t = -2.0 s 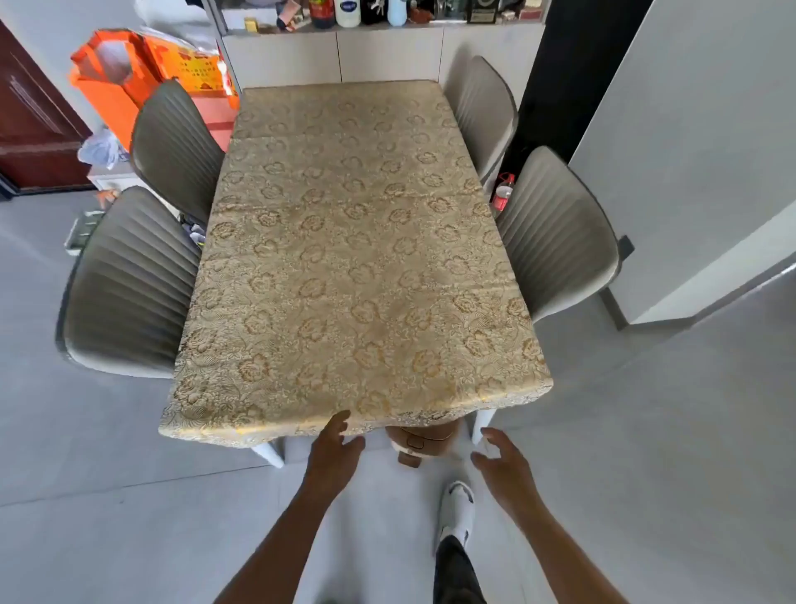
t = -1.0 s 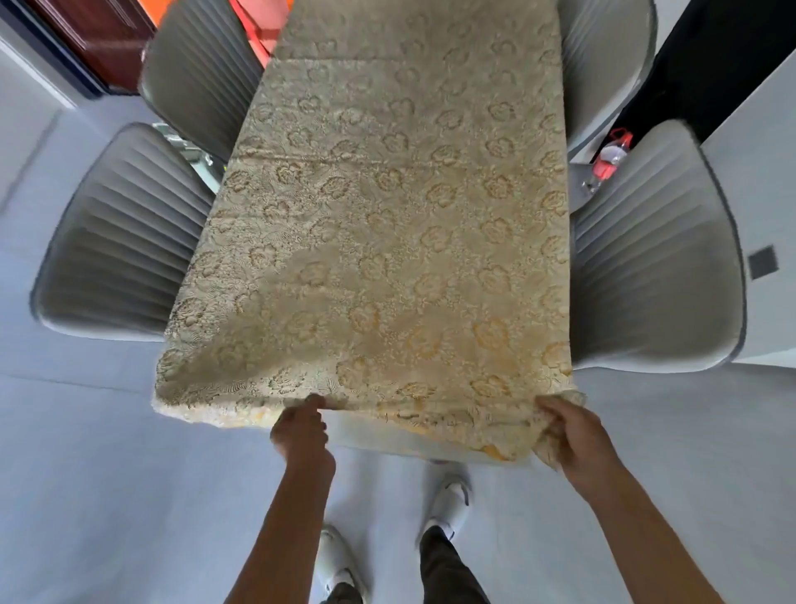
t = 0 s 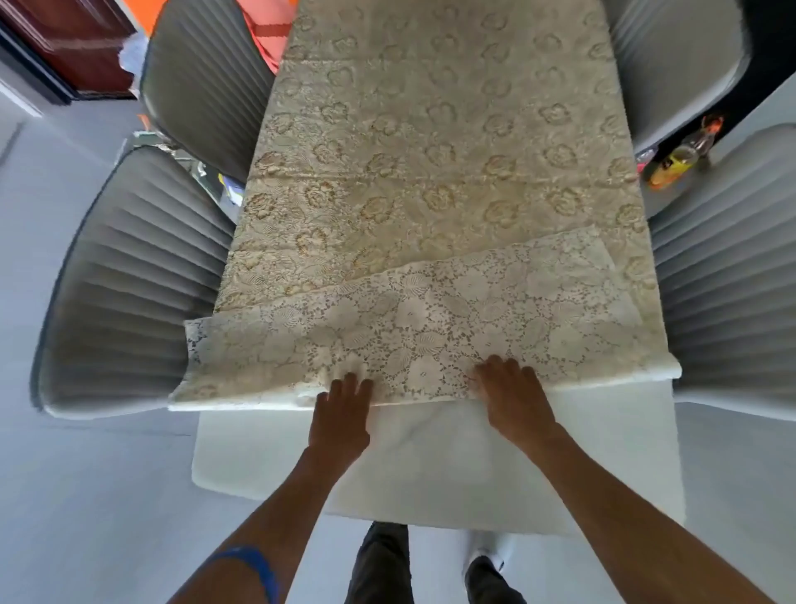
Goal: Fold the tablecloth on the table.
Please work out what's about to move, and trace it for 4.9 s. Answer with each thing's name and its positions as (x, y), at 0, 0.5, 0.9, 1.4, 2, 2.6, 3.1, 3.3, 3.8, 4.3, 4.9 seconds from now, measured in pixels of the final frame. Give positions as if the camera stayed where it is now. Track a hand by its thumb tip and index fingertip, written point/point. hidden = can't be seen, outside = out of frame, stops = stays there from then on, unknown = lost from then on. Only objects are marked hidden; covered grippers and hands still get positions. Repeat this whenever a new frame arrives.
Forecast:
gold and cream lace tablecloth: (435, 212) (434, 268) (437, 281) (444, 279) (458, 222) (450, 245) (425, 308) (422, 299) (432, 297) (446, 283) (432, 250)
left hand: (353, 418)/(365, 378) (358, 475)/(385, 462) (332, 429)/(339, 386) (334, 436)/(339, 394) (387, 313)/(390, 272) (366, 411)/(374, 394) (384, 393)/(394, 389) (431, 302)/(436, 291) (431, 282)/(435, 268) (384, 267)/(382, 262) (415, 286)/(408, 271)
right hand: (500, 397)/(483, 371) (522, 484)/(515, 484) (512, 407)/(507, 367) (546, 404)/(546, 404) (542, 312)/(544, 252) (543, 431)/(534, 424) (532, 398)/(510, 383) (544, 320)/(523, 290) (562, 311)/(564, 300) (605, 297)/(593, 285) (507, 282)/(502, 250)

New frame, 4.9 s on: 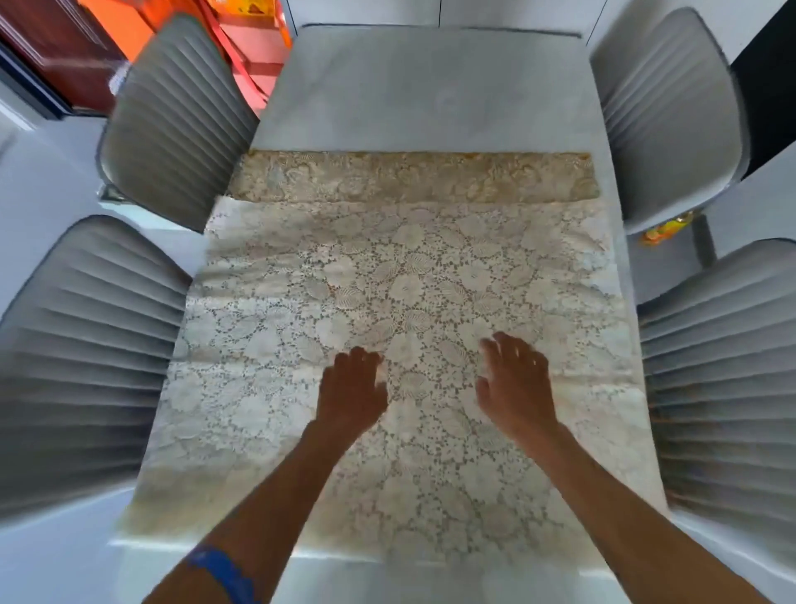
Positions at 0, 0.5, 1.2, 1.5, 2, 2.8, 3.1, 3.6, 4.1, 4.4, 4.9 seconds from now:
gold and cream lace tablecloth: (404, 342) (414, 347) (418, 404) (416, 369) (422, 356) (423, 358) (421, 359) (425, 344) (422, 331) stops
left hand: (381, 387)/(376, 366) (333, 543)/(351, 511) (368, 397)/(378, 380) (388, 306)/(390, 294) (395, 295)/(384, 268) (381, 282)/(380, 277) (380, 288)/(381, 275) (351, 255)/(354, 246) (337, 225)/(335, 220) (328, 220)/(329, 209) (334, 225)/(328, 192)
right hand: (482, 390)/(479, 352) (520, 575)/(504, 543) (476, 433)/(466, 417) (490, 322)/(480, 303) (495, 312)/(509, 291) (518, 306)/(518, 278) (527, 298)/(517, 286) (569, 269)/(562, 258) (559, 238)/(557, 224) (572, 238)/(572, 224) (530, 229)/(539, 198)

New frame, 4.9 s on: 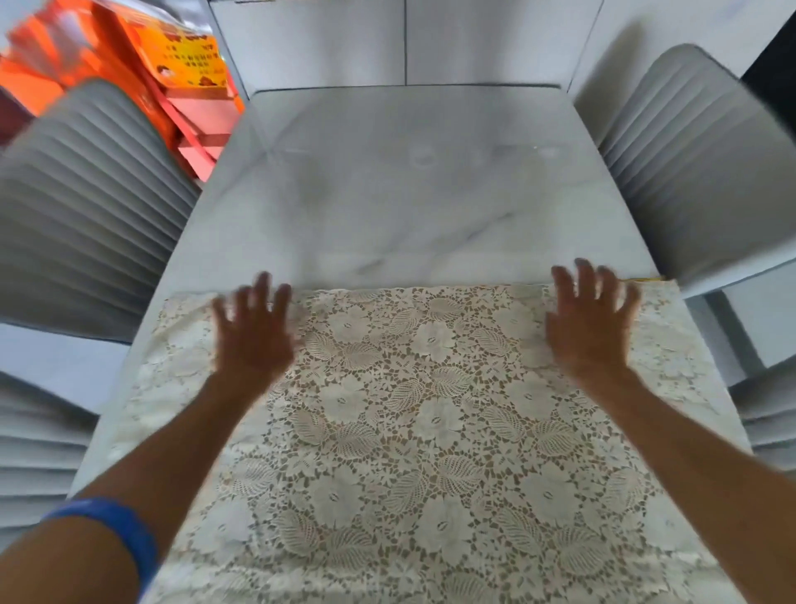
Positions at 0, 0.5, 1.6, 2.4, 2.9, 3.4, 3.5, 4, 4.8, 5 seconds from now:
gold and cream lace tablecloth: (417, 442) (429, 469) (429, 469) (429, 469) (429, 469) (429, 469) (429, 469) (429, 469) (430, 489) (444, 483)
left hand: (292, 327)/(282, 284) (256, 344)/(242, 312) (485, 400)/(452, 356) (459, 456)/(433, 413) outside outside outside outside outside outside
right hand: (558, 314)/(565, 274) (349, 377)/(361, 334) (574, 355)/(576, 315) (587, 564)/(587, 496) outside outside outside outside outside outside

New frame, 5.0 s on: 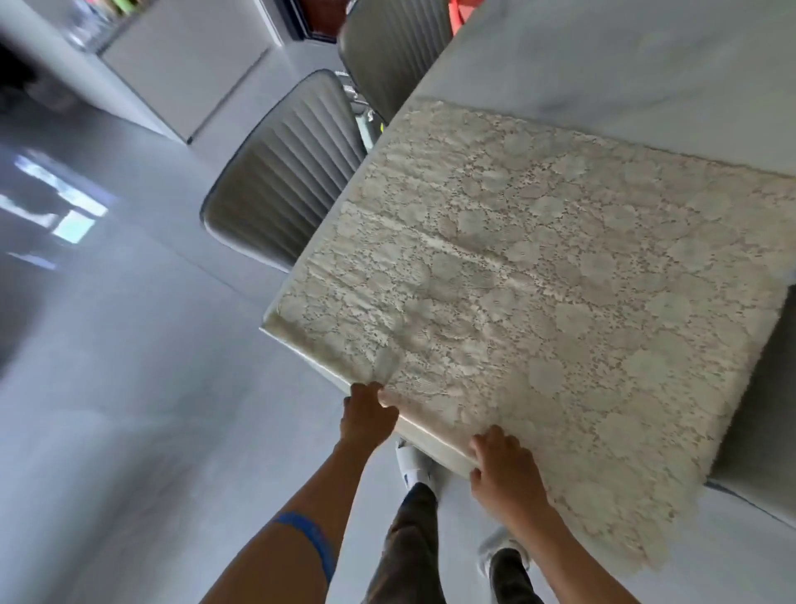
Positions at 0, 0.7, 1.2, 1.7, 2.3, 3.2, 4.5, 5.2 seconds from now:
gold and cream lace tablecloth: (529, 305) (487, 290) (518, 277) (548, 268) (537, 276) (421, 347) (232, 485) (289, 528)
left hand: (391, 410)/(382, 389) (267, 320)/(264, 319) (302, 245)/(310, 234) (332, 202)/(343, 182) (353, 206)/(351, 204) (158, 427)/(153, 419) outside outside
right hand: (475, 460)/(474, 439) (369, 393)/(368, 385) (315, 325)/(335, 296) (368, 185)/(365, 195) (389, 124)/(392, 152) (17, 434)/(15, 530) outside outside

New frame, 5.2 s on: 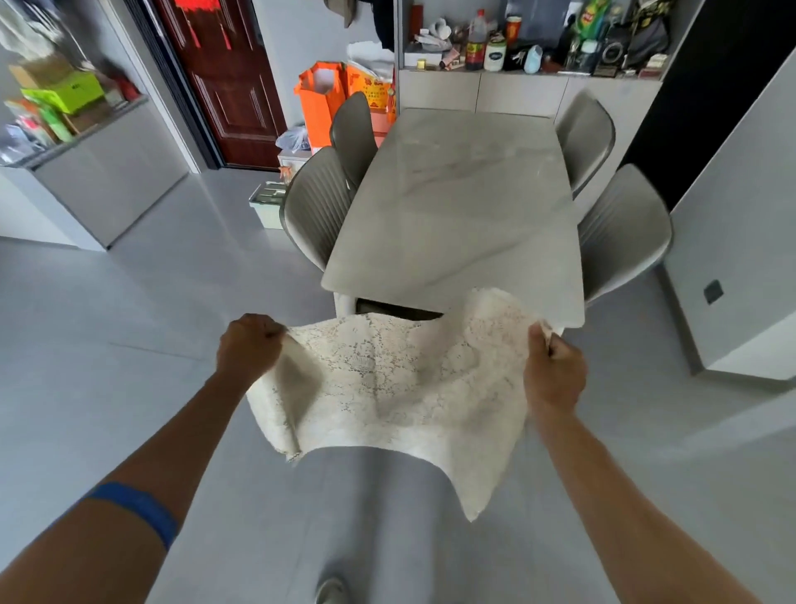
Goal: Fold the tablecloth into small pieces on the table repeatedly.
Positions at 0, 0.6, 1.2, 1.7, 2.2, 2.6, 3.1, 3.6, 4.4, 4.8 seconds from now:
gold and cream lace tablecloth: (398, 386) (402, 430) (394, 447) (360, 419) (402, 437) (397, 444) (393, 398) (421, 382) (430, 391) (448, 396)
left hand: (276, 331)/(279, 348) (339, 414)/(327, 421) (359, 386)/(353, 418) (389, 379)/(395, 399) (393, 419)/(366, 416) (392, 404)/(378, 409) (306, 369)/(302, 367) (305, 384)/(297, 387) (465, 483)/(436, 437) (393, 436)/(400, 445)
right hand: (537, 327)/(539, 365) (501, 395)/(491, 418) (455, 406)/(455, 430) (376, 444)/(375, 444) (368, 478)/(357, 455) (417, 402)/(430, 401) (418, 353)/(434, 348) (437, 319)/(456, 318) (441, 319)/(447, 326) (455, 326)/(462, 332)

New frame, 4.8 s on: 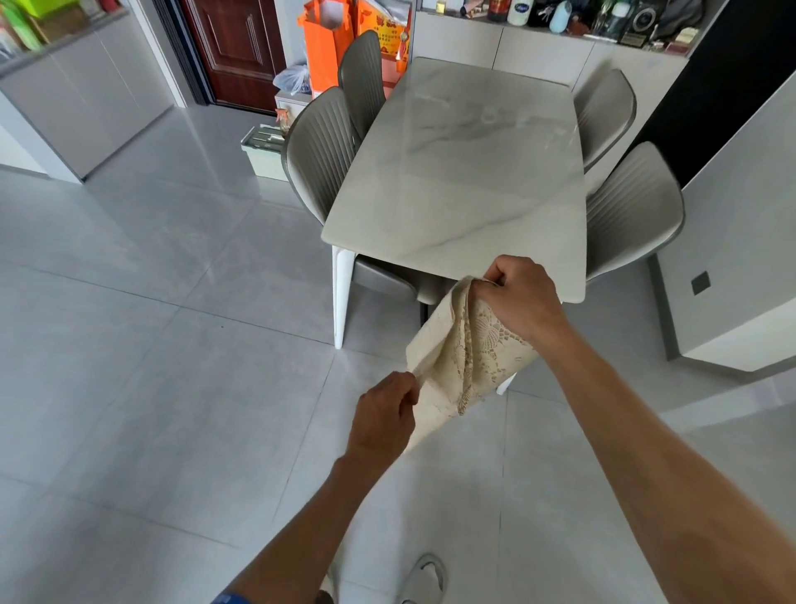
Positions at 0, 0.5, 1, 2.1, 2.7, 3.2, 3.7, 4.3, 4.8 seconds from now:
gold and cream lace tablecloth: (463, 355) (464, 349) (460, 387) (360, 342) (374, 342) (391, 332) (431, 257) (465, 145) outside
left hand: (402, 391)/(409, 399) (459, 398)/(451, 371) (407, 339)/(397, 347) (305, 257)/(293, 259) (262, 279)/(266, 266) (301, 252)/(304, 241) (333, 155)/(332, 151) (414, 26)/(406, 32) outside
right hand: (478, 284)/(484, 290) (494, 300)/(495, 304) (519, 357)/(526, 349) (421, 381)/(434, 369) (474, 299)/(474, 292) (514, 270)/(520, 262) (568, 167)/(575, 171) (576, 42)/(577, 48) outside

